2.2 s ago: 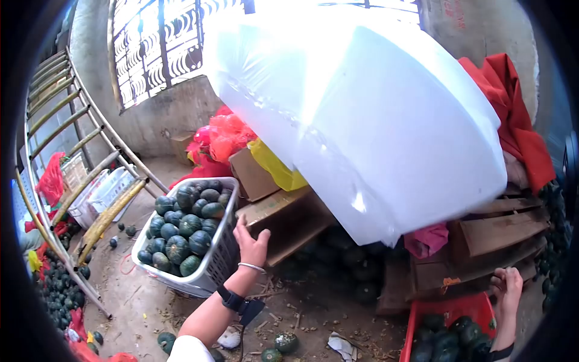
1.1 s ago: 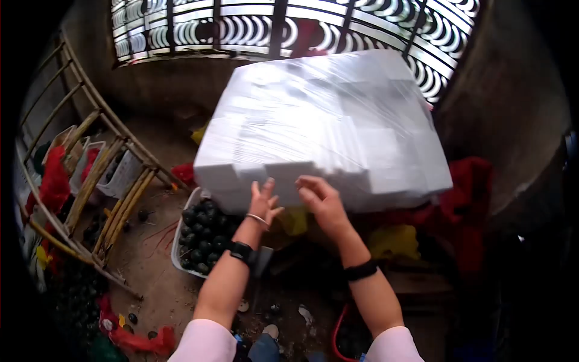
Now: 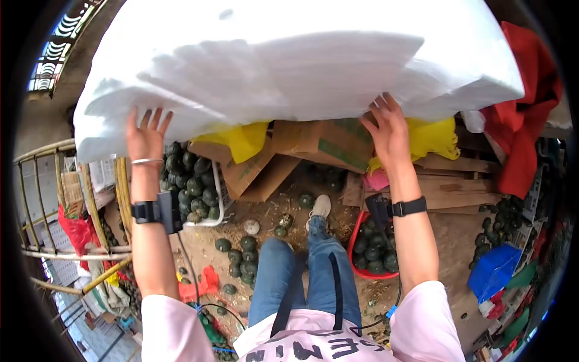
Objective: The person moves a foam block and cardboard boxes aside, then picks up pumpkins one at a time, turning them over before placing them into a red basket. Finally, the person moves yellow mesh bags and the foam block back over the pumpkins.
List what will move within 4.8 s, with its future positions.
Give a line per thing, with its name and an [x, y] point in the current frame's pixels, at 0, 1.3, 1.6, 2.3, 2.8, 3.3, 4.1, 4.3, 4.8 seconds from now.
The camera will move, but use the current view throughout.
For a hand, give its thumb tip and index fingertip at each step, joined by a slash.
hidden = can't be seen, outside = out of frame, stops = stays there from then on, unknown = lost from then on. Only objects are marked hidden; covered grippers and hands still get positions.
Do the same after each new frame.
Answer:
white foam block wrapped in plastic: [294, 68] [327, 183] stops
open cardboard box: [258, 174] [258, 174] [257, 172] [246, 234] [107, 286] hidden hidden hidden hidden
cardboard box with green print: [324, 143] [331, 136] [336, 141] [329, 231] [180, 355] hidden hidden hidden hidden
yellow mesh bag with red drawstring: [427, 138] [401, 143] [408, 145] [413, 195] [402, 319] [403, 214] stops
left hand: [137, 105]/[143, 101] [229, 227]/[218, 219] [250, 205]/[249, 206] [233, 270]/[236, 267] [133, 338]/[134, 328] [56, 295]/[40, 246] [212, 307]/[213, 307] [229, 303]/[231, 301] [232, 281]/[234, 280]
right hand: [385, 109]/[384, 92] [386, 93]/[389, 86] [391, 98]/[394, 91] [384, 231]/[387, 222] outside/[319, 347] [531, 272]/[531, 239] [334, 294]/[336, 289] [333, 291]/[335, 287] [334, 272]/[334, 270]

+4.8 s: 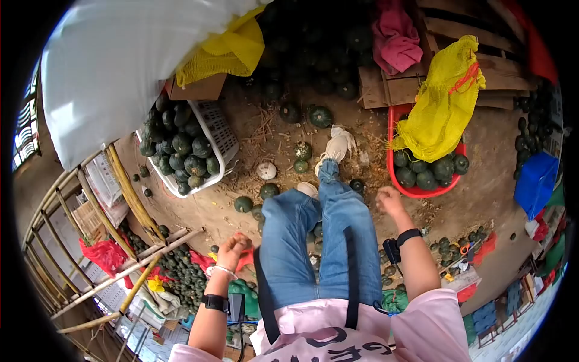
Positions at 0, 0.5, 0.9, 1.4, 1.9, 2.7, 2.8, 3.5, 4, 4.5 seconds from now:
dark green pumpkin: [289, 112] [289, 112] [289, 112] [289, 112] [289, 112] [289, 112] [289, 112] [297, 105] [300, 105] [306, 108]
dark green pumpkin: [320, 116] [320, 116] [320, 116] [320, 116] [320, 116] [320, 116] [320, 116] [321, 115] [333, 122] [365, 139]
left hand: [243, 242]/[247, 239] [223, 189]/[226, 187] [170, 127]/[173, 124] [231, 114]/[233, 112] [241, 185]/[242, 182] [252, 181]/[250, 177] [253, 171]/[252, 167] [304, 113]/[300, 94] [296, 89]/[310, 96] [306, 96]/[317, 102]
right hand: [379, 194]/[377, 191] [378, 231]/[376, 229] [266, 245]/[266, 246] [237, 244]/[237, 242] [253, 268]/[251, 264] [275, 259]/[274, 257] [288, 253]/[288, 251] [317, 122]/[314, 113] [344, 126]/[336, 114] [381, 147]/[382, 135]

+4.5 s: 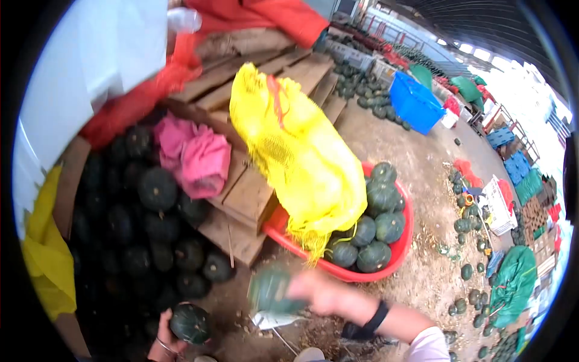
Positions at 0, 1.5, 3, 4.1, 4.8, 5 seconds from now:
dark green pumpkin: [190, 323] [162, 234] [393, 329] hidden hidden hidden
dark green pumpkin: hidden hidden [158, 272] [214, 321] [229, 331] [276, 321]
left hand: [165, 308]/[189, 306] [143, 244]/[150, 221] [132, 262]/[159, 255] [209, 329]/[207, 298] [215, 326]/[207, 308] [155, 297]/[145, 270]
right hand: [291, 273]/[278, 261] [194, 270]/[203, 237] [392, 340]/[397, 331] [222, 330]/[220, 299] [233, 325]/[229, 315] [284, 321]/[285, 301]

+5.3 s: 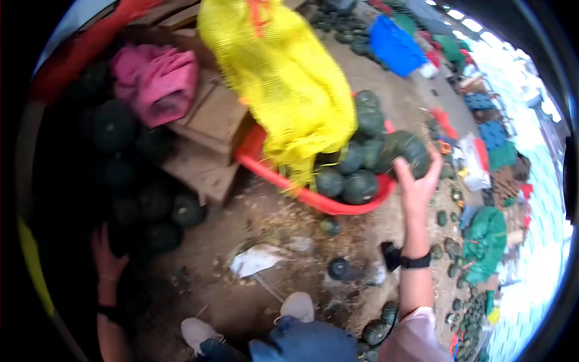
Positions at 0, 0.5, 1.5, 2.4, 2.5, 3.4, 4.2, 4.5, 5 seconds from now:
dark green pumpkin: [119, 255] [135, 264] [184, 268] [199, 283] [199, 283] hidden hidden hidden hidden
green pumpkin with orange patch: [113, 125] [113, 125] [113, 125] hidden hidden [109, 125] [180, 250] [225, 261] [406, 300]
dark green pumpkin: [118, 172] [118, 172] [118, 172] [118, 172] [118, 172] [118, 172] [118, 172] [118, 172] [146, 204]
left hand: [121, 254]/[104, 222] [109, 266]/[128, 250] [161, 255]/[179, 244] [180, 258]/[194, 257] [181, 257]/[194, 257] [86, 123]/[93, 114] [150, 232]/[165, 219] [135, 207]/[120, 176] [123, 158]/[111, 134]
right hand: [400, 162]/[428, 146] [275, 221]/[268, 200] [192, 299]/[189, 240] [209, 261]/[197, 265] [206, 265]/[197, 264] [304, 165]/[301, 147] [178, 276]/[169, 218] [225, 267]/[215, 232] [405, 296]/[412, 290]

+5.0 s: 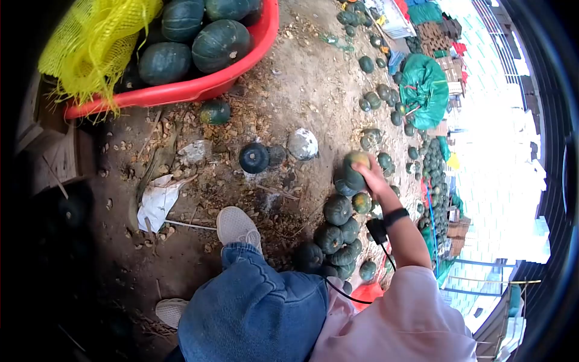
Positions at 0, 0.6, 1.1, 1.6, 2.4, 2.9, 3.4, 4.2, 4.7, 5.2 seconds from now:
dark green pumpkin: [38, 255] [76, 261] [94, 270] [110, 269] hidden hidden hidden hidden hidden hidden
olive green pumpkin: [42, 265] [42, 265] [42, 265] [42, 265] hidden [74, 277] [251, 142] [336, 132] stops
dark green pumpkin: [47, 233] [47, 233] [47, 233] [47, 233] [47, 233] [47, 233] [47, 232] [74, 274] [97, 266] [233, 182]
right hand: [353, 165]/[359, 153] [308, 223]/[311, 193] [101, 287]/[76, 246] [106, 219]/[101, 252] outside [132, 255]/[114, 226] [229, 145]/[235, 120] [99, 261]/[77, 219] [108, 286]/[80, 232] [236, 168]/[221, 158]

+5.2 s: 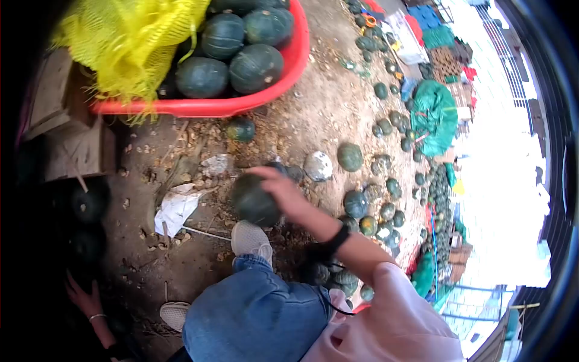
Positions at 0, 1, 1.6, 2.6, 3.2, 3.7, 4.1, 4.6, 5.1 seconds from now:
dark green pumpkin: hidden [328, 224] [269, 216] hidden hidden hidden hidden hidden hidden
blue-green pumpkin: [356, 204] [356, 204] hidden hidden hidden [355, 203] [354, 196] [294, 154] hidden
left hand: [86, 280]/[65, 267] [81, 272]/[57, 265] [102, 305]/[107, 281] [114, 313]/[99, 273] [118, 308]/[104, 296] [120, 287]/[116, 273] [103, 288]/[98, 272] [100, 299]/[95, 291] [121, 311]/[100, 311]
right hand: [264, 184]/[249, 174] [320, 241]/[327, 212] [287, 207]/[262, 195] [101, 177]/[106, 129] unknown

